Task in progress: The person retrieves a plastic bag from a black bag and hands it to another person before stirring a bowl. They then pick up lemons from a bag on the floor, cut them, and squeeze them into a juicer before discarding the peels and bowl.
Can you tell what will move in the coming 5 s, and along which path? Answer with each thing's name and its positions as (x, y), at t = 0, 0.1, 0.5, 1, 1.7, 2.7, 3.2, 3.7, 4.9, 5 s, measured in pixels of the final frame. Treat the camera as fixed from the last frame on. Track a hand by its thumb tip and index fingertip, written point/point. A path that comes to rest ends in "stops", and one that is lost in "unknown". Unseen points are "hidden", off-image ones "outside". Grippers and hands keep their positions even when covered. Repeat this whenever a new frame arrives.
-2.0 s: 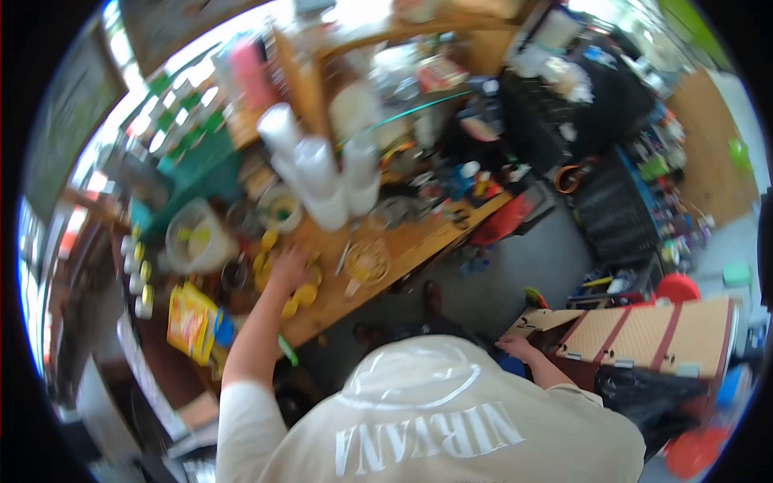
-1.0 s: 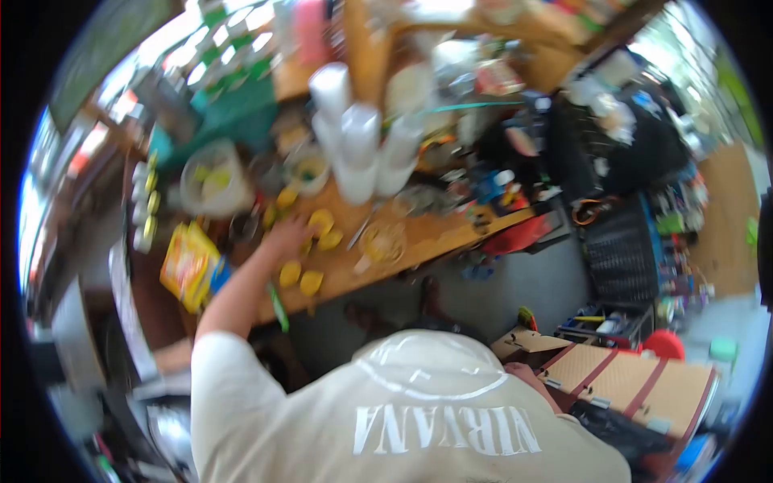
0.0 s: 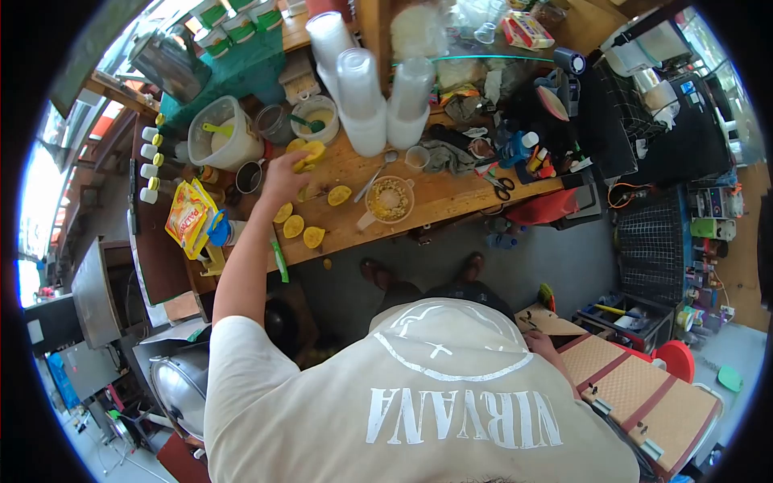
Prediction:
bunch of squeezed lemon peels: (307, 153) (306, 153) (549, 211) (574, 202) hidden hidden hidden hidden hidden hidden
bunch of squeezed lemon peels: (296, 226) (296, 226) (296, 226) (296, 226) (296, 226) (278, 184) (279, 158) (293, 159) (318, 177) (336, 177)
left hand: (307, 175)/(305, 154) (309, 176)/(302, 152) (557, 226)/(551, 206) (578, 202)/(573, 196) (568, 249)/(571, 243) (308, 204)/(284, 177) (308, 170)/(289, 144) (307, 169)/(301, 162) (331, 193)/(321, 183) (349, 190)/(339, 181)
right hand: (522, 337)/(523, 336) (530, 324)/(529, 324) (568, 291)/(567, 290) (561, 322)/(556, 322) (564, 285)/(561, 284) (504, 299)/(503, 296) (507, 307)/(509, 304) (506, 313)/(506, 312) (516, 306)/(517, 305) (524, 303)/(524, 300)

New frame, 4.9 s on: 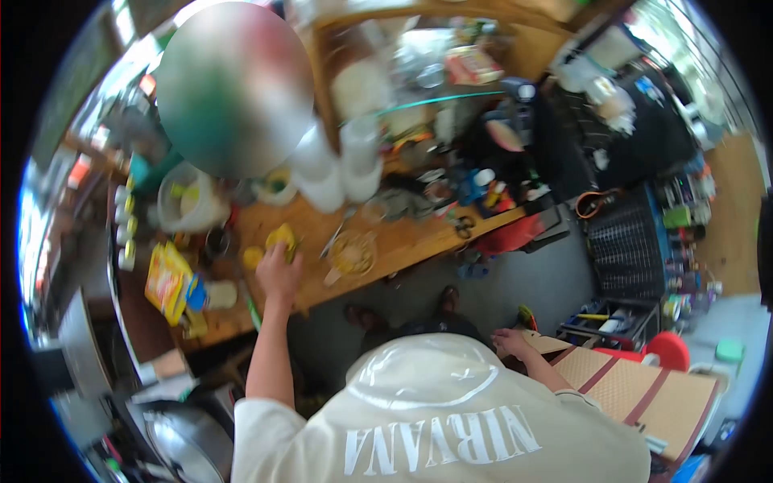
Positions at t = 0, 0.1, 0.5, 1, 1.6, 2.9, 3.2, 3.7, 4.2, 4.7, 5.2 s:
bunch of squeezed lemon peels: (283, 239) (307, 240) (578, 239) (566, 219) hidden hidden hidden hidden hidden hidden hidden
squeezed lemon half: (304, 312) (304, 312) (304, 312) (304, 312) (304, 312) (304, 312) (304, 312) (319, 320) (357, 356) (413, 290) (401, 278)
squeezed lemon half: (252, 257) (252, 257) (252, 257) (252, 257) (252, 257) (252, 257) (252, 257) (252, 257) (252, 257) (252, 257) (299, 238)
left hand: (297, 254)/(286, 245) (311, 252)/(301, 244) (538, 252)/(532, 243) (550, 215)/(543, 218) (552, 267)/(551, 257) (330, 342)/(327, 342) (313, 319)/(305, 319) (325, 321)/(321, 324) (369, 373)/(351, 361) (274, 263)/(243, 265) (310, 241)/(298, 226)
right hand: (491, 337)/(493, 335) (499, 332)/(500, 329) (543, 312)/(542, 309) (552, 345)/(549, 346) (560, 312)/(557, 314) (361, 301)/(357, 297) (388, 317)/(387, 311) (432, 320)/(432, 315) (357, 335)/(350, 346) (409, 273)/(401, 280) (407, 254)/(392, 262)

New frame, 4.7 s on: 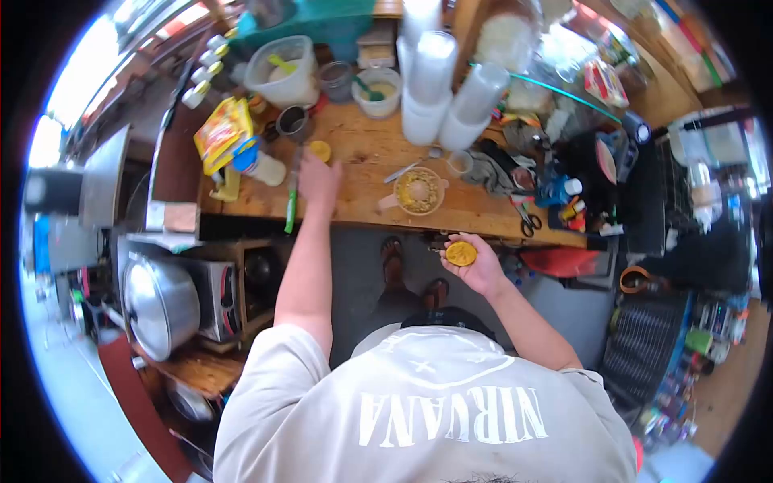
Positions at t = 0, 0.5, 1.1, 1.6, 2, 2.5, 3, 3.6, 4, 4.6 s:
squeezed lemon half: (460, 254) (460, 230) (489, 239) (558, 366) (555, 392) (566, 370) (566, 338) (574, 323) (608, 332) (604, 345)
squeezed lemon half: (319, 151) (378, 148) (480, 231) (551, 353) (550, 381) (559, 358) (558, 328) (567, 315) (602, 326) (599, 340)
left hand: (339, 162)/(308, 150) (389, 155)/(384, 136) (415, 210)/(412, 181) (405, 212)/(398, 202) (401, 217)/(388, 211) (407, 216)/(390, 217) (402, 205)/(392, 212) (389, 212)/(393, 222) (405, 228)/(409, 236) (402, 220)/(407, 227)
right hand: (465, 235)/(454, 238) (474, 215)/(456, 215) (496, 213)/(487, 212) (568, 352)/(563, 347) (563, 381)/(560, 377) (574, 355)/(570, 352) (572, 324)/(566, 321) (578, 306)/(571, 305) (610, 317)/(605, 317) (607, 333)/(601, 332)

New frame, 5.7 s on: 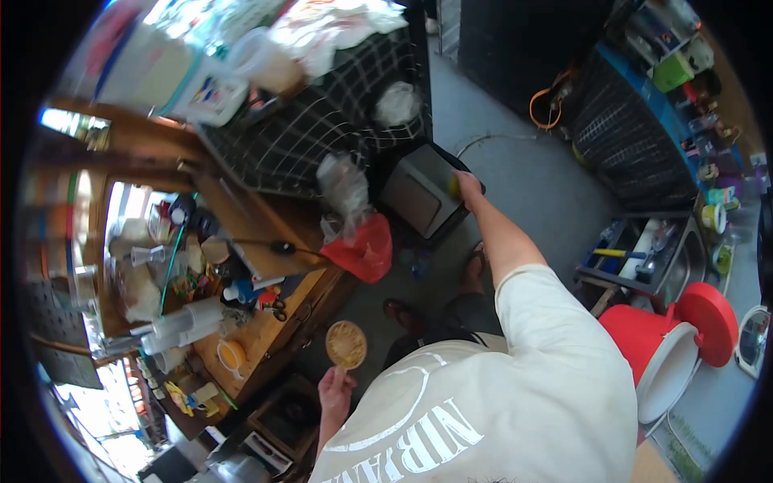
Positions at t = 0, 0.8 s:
plastic juicer strainer with pulp: (345, 344) (447, 133)
left hand: (339, 368)/(345, 372) (437, 149)/(439, 154)
right hand: (451, 170)/(454, 171) (603, 277)/(598, 281)

